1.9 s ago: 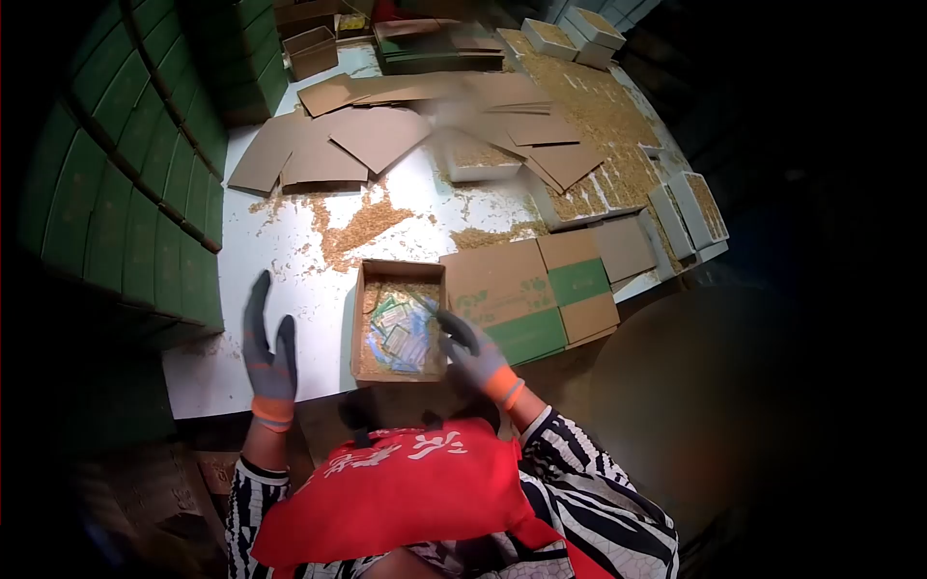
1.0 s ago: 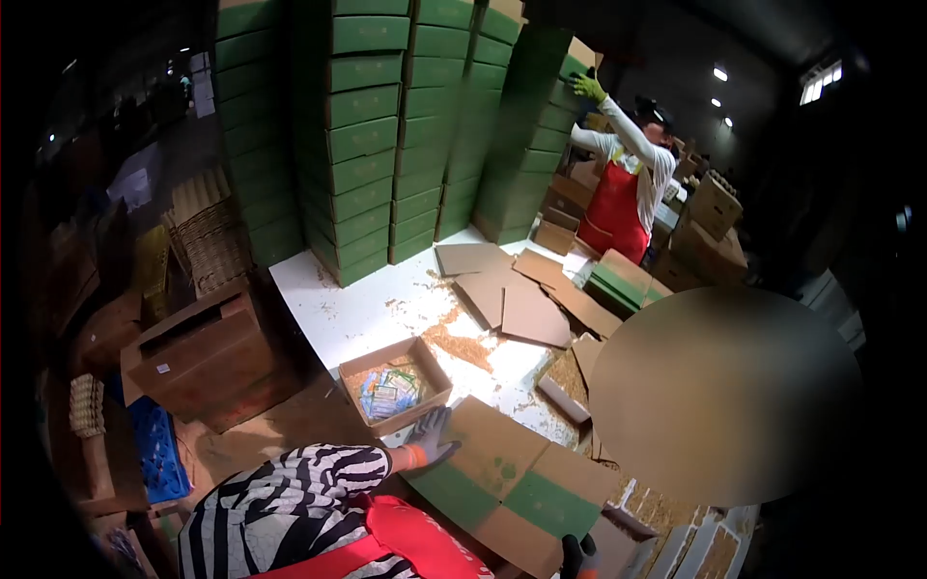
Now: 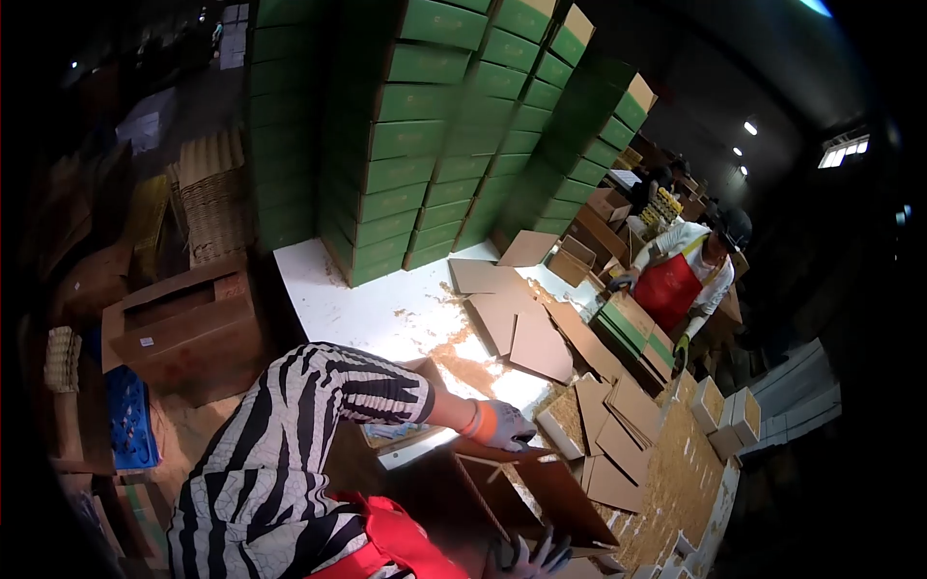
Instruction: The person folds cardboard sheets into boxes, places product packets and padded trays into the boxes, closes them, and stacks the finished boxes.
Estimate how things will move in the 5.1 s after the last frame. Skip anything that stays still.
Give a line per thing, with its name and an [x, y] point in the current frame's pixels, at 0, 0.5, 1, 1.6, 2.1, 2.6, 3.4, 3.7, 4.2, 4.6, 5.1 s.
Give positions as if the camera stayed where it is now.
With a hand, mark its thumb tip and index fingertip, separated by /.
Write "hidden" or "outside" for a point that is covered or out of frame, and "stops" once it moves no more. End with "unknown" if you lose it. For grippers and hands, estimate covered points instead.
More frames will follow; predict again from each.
green and brown carton: [514, 514] [491, 508] [505, 516] [506, 511] [471, 499] [487, 502] [497, 512] stops
white foam tray with husks: outside outside outside outside outside outside [492, 517] [487, 515] [485, 515] [485, 515] hidden
brown cardboard sheet: [614, 486] [614, 486] [614, 486] [614, 486] [614, 486] [614, 486] [614, 486] [614, 486] [610, 477] [618, 488] [502, 506]
left hand: [521, 454]/[518, 437] [517, 485]/[504, 495] [487, 465]/[474, 440] [475, 450]/[480, 437] [459, 441]/[460, 426] [469, 449]/[471, 427] [457, 418]/[461, 409] [411, 424]/[404, 408] [402, 406]/[393, 400] [487, 505]/[499, 499] [474, 475]/[463, 454]
right hand: [506, 545]/[526, 533] [511, 542]/[526, 523] [532, 542]/[542, 524] [489, 575]/[510, 549] outside outside [526, 540]/[547, 544] [551, 524]/[559, 527] [611, 506]/[616, 482] [633, 517]/[634, 499] [470, 535]/[470, 515]

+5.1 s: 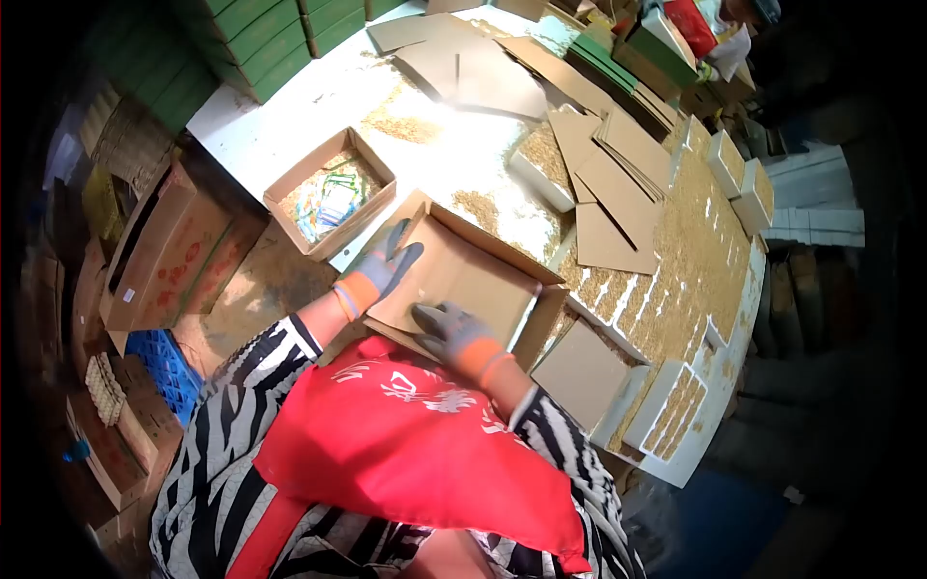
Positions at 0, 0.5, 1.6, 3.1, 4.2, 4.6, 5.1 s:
green and brown carton: [461, 287] [460, 298] [301, 82] [286, 110] stops
green and brown carton: [377, 243] [377, 243] [377, 243] [494, 302] [502, 328] [481, 323] [480, 299]
brown cardboard sheet: [461, 287] [449, 295] [293, 69] [275, 109] stops
left hand: [415, 251]/[402, 226] [399, 253]/[416, 256] [311, 211]/[294, 195] [407, 199]/[407, 202] [398, 312]/[422, 298] [427, 307]/[439, 287] [415, 229]/[413, 207]
right hand: [427, 336]/[422, 307] [509, 333]/[506, 291] [329, 91]/[339, 97] [563, 341]/[589, 339] [585, 337]/[593, 319] [487, 322]/[534, 261] [519, 399]/[533, 390]

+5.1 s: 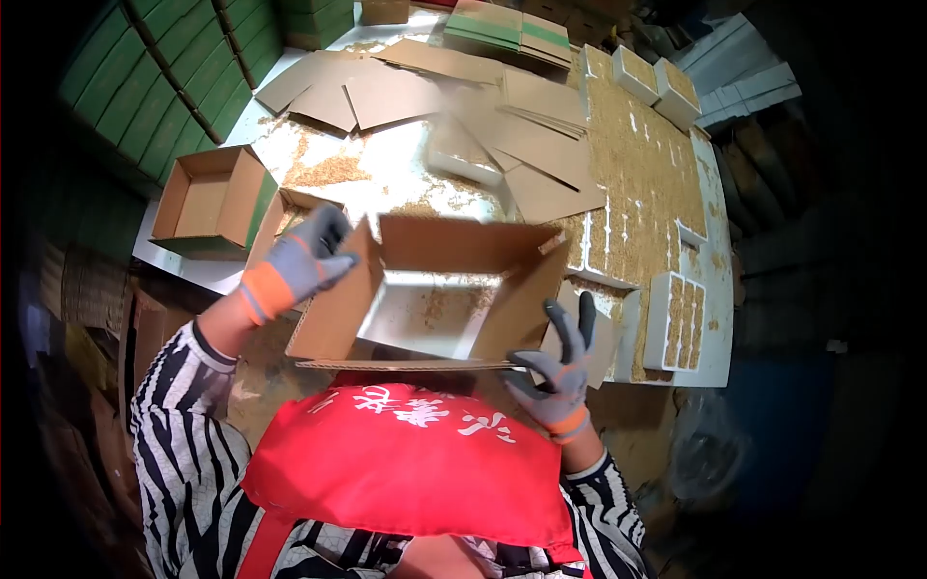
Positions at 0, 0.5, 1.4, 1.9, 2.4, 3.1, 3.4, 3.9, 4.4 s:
green and brown carton: [432, 297] [423, 313] [441, 277] [407, 299] [399, 291] [385, 290] [436, 367] [422, 297] [422, 297]
white foam tray with husks: [679, 321] [679, 321] [679, 321] [679, 321] [680, 322] [527, 278] [428, 294] [424, 299] [416, 302]
left hand: [354, 261]/[345, 243] [402, 251]/[416, 288] [363, 256]/[347, 229] [350, 250]/[351, 224] [329, 250]/[326, 247] [347, 247]/[341, 232] [364, 259]/[364, 245] [308, 262]/[280, 250] [288, 264]/[278, 258]
right hand: [512, 371]/[518, 357] [462, 378]/[452, 340] [537, 261]/[523, 256] [463, 382]/[447, 354] [688, 349]/[685, 358] [602, 332]/[617, 296] [479, 315]/[502, 262] [470, 321]/[480, 310] [532, 372]/[560, 331]

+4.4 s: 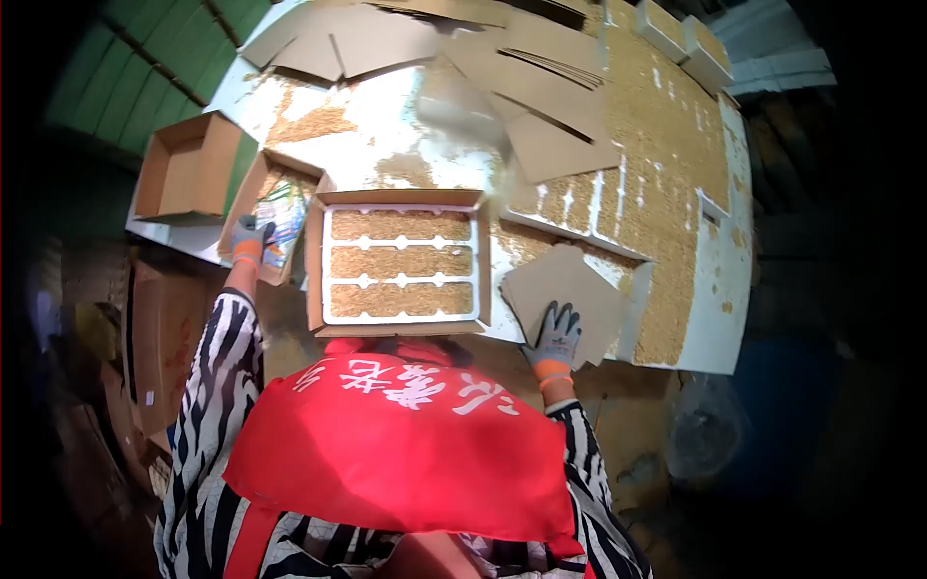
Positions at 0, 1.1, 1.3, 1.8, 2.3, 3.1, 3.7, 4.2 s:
green and brown carton: [193, 171] [193, 171] [193, 171] [193, 171] [193, 171] [200, 211] [206, 200] [206, 200]
green and brown carton: [398, 263] [397, 256] [393, 264] [402, 256] [369, 144] [185, 142] [160, 167] [164, 152]
grey cardboard sheet: [562, 301] [383, 264] [366, 281] [392, 272] [282, 206] [180, 140] [160, 156] hidden
left hand: [271, 225]/[261, 219] [290, 253]/[298, 233] [316, 258]/[328, 243] [367, 284]/[346, 244] [169, 234]/[162, 221] [161, 223]/[162, 212] [175, 252]/[169, 243] [380, 507]/[394, 508]
right hand: [524, 346]/[557, 303] [405, 310]/[395, 297] [433, 300]/[427, 269] [384, 273]/[386, 265] [403, 201]/[388, 190] [211, 138]/[212, 156] [198, 133]/[210, 134] [279, 391]/[270, 390]

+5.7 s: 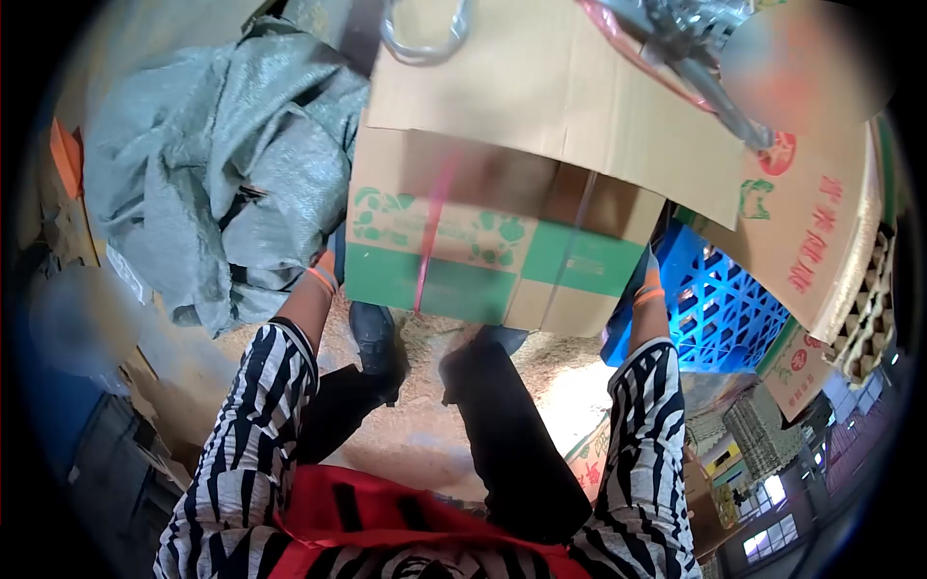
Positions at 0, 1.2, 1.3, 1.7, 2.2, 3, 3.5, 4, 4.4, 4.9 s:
bundle of flattened cartons: [492, 239] outside outside outside outside outside outside outside stops
pink plastic strap: [432, 232] outside outside outside outside outside outside outside outside outside
white plastic strap: [571, 246] outside outside outside outside outside outside outside outside outside
left hand: [364, 227]/[382, 220] outside outside outside outside outside outside outside outside outside
right hand: [634, 237]/[618, 231] outside outside outside outside outside outside outside outside outside

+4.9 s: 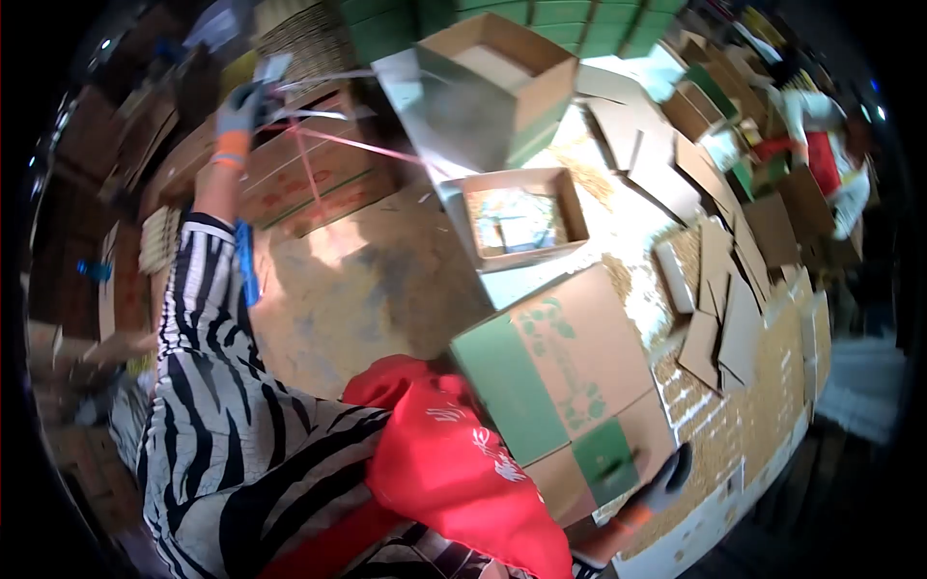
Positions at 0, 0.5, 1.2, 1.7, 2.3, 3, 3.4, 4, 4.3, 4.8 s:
white foam tray with husks: [650, 532] [650, 532] [650, 532] [650, 532] [650, 532] [650, 532] [650, 532] [650, 532] [643, 514] [685, 525]
green and brown carton: [565, 388] [569, 387] [649, 425] [617, 417] [617, 393] [634, 394] [617, 422] [565, 320] [568, 321] [570, 339]
left hand: [258, 99]/[260, 95] [344, 234]/[350, 221] [669, 360]/[706, 335] [642, 364]/[652, 347] [639, 429]/[644, 405] [640, 385]/[677, 272] [673, 429]/[694, 338] [608, 292]/[625, 287] [627, 308]/[625, 305] [621, 314]/[630, 296]
right hand: [674, 457]/[686, 444] [635, 500]/[627, 493] [656, 524]/[672, 518] [643, 500]/[706, 477] [574, 572]/[605, 548] [676, 485]/[754, 468] [702, 486]/[692, 464] [638, 541]/[658, 554] [622, 533]/[617, 551] [659, 578]/[669, 561]

